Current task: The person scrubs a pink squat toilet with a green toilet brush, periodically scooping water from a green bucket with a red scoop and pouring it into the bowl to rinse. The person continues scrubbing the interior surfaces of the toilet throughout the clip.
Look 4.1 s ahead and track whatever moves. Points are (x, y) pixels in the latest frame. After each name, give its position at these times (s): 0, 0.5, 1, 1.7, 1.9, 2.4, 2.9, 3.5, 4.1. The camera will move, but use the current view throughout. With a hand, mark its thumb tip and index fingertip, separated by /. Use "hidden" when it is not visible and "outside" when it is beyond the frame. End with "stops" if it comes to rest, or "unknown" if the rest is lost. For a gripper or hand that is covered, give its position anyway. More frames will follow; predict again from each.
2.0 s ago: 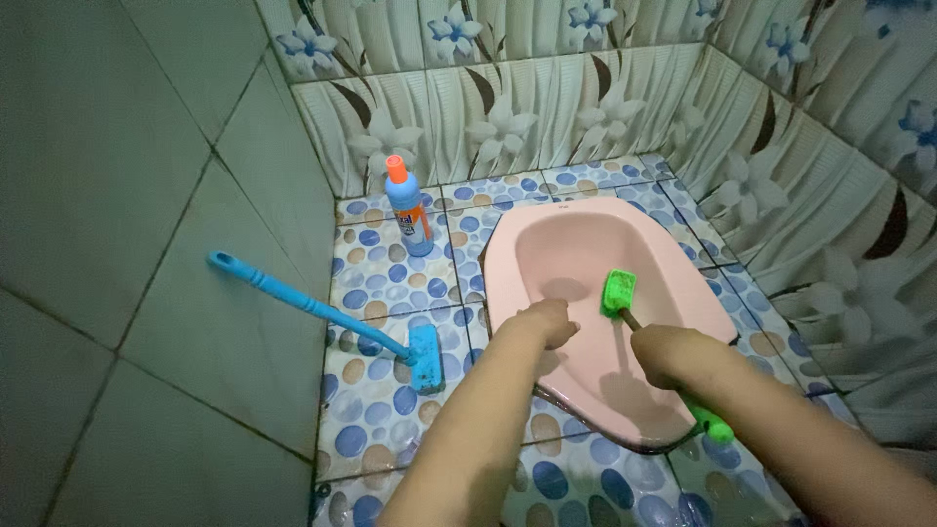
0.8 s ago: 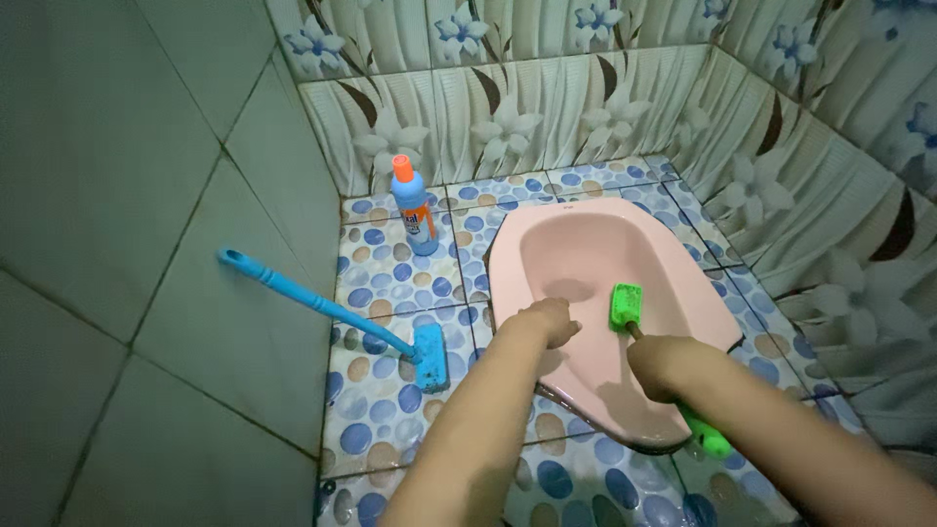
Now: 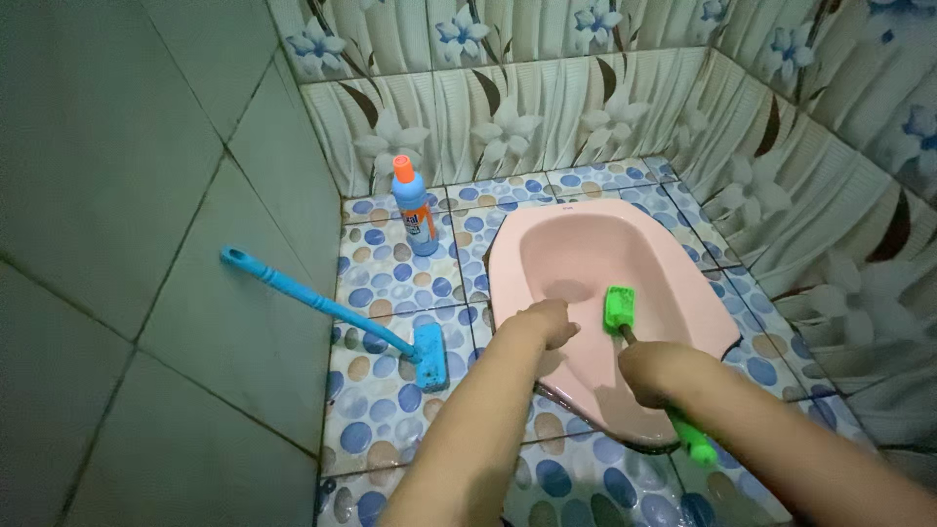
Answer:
green toilet brush: (634, 346) (611, 359) (615, 348) (606, 352) (600, 359) (600, 358) (597, 349) (594, 348) (583, 307)
right hand: (652, 394)/(652, 390) (640, 406)/(641, 404) (642, 395)/(642, 390) (643, 400)/(644, 394) (638, 405)/(640, 400) (641, 402)/(643, 397) (627, 397)/(634, 390) (601, 378)/(608, 370) (589, 336)/(575, 310)

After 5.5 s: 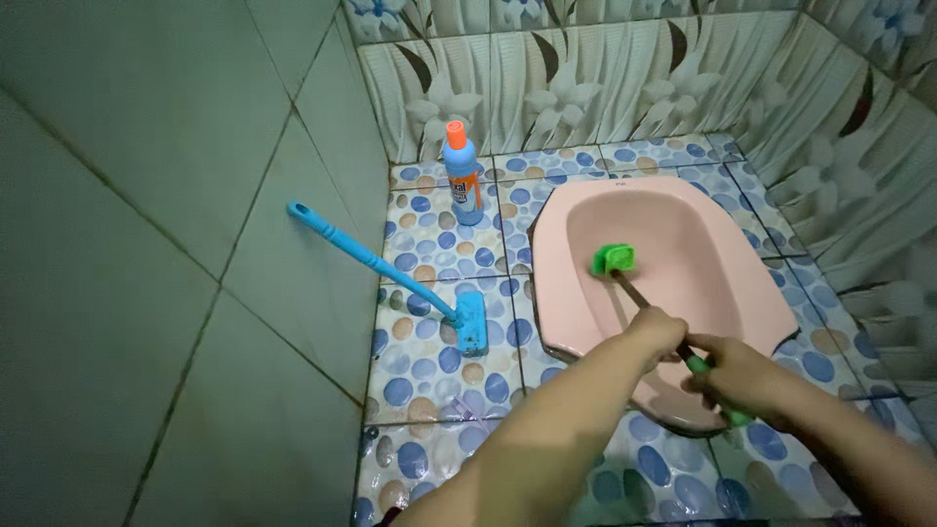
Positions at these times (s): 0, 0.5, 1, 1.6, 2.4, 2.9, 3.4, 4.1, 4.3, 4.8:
green toilet brush: (647, 307) (665, 322) (657, 335) (664, 367) (691, 366) (663, 332) (649, 310) (648, 309) (648, 307) (651, 315)
left hand: (683, 329)/(679, 336) (682, 348)/(677, 342) (666, 370)/(671, 361) (678, 409)/(674, 373) (688, 415)/(686, 363) (666, 369)/(670, 326) (662, 354)/(658, 328) (661, 349)/(667, 322) (658, 349)/(670, 320) (661, 351)/(663, 331)
right hand: (683, 385)/(677, 348) (727, 377)/(713, 364) (697, 384)/(688, 378) (699, 415)/(694, 403) (743, 392)/(744, 394) (707, 353)/(708, 357) (663, 355)/(661, 339) (660, 361)/(659, 348) (660, 357)/(660, 345) (682, 364)/(658, 343)

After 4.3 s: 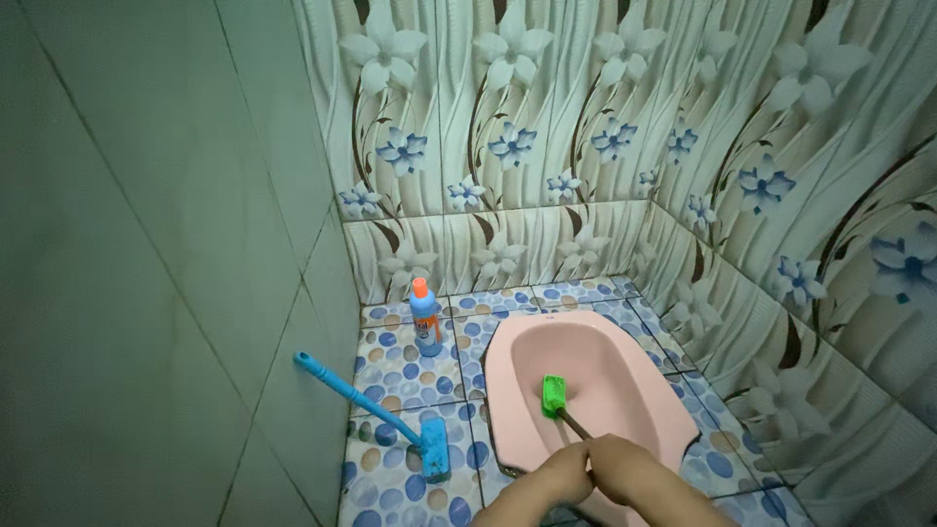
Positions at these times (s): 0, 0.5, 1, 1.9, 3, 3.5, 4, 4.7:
green toilet brush: (586, 435) (589, 442) (591, 440) (583, 448) (581, 447) (583, 447) (583, 447) (613, 454)
left hand: (599, 475)/(605, 445) (602, 476)/(602, 457) (596, 476)/(604, 452) (594, 480)/(603, 459) (594, 484)/(603, 459) (594, 482)/(605, 460) (594, 482)/(605, 458) (626, 497)/(633, 479)
right hand: (602, 483)/(601, 470) (620, 487)/(599, 469) (615, 482)/(598, 468) (633, 489)/(613, 475) (623, 490)/(602, 475) (634, 491)/(606, 471) (635, 495)/(615, 478) (648, 511)/(633, 502)

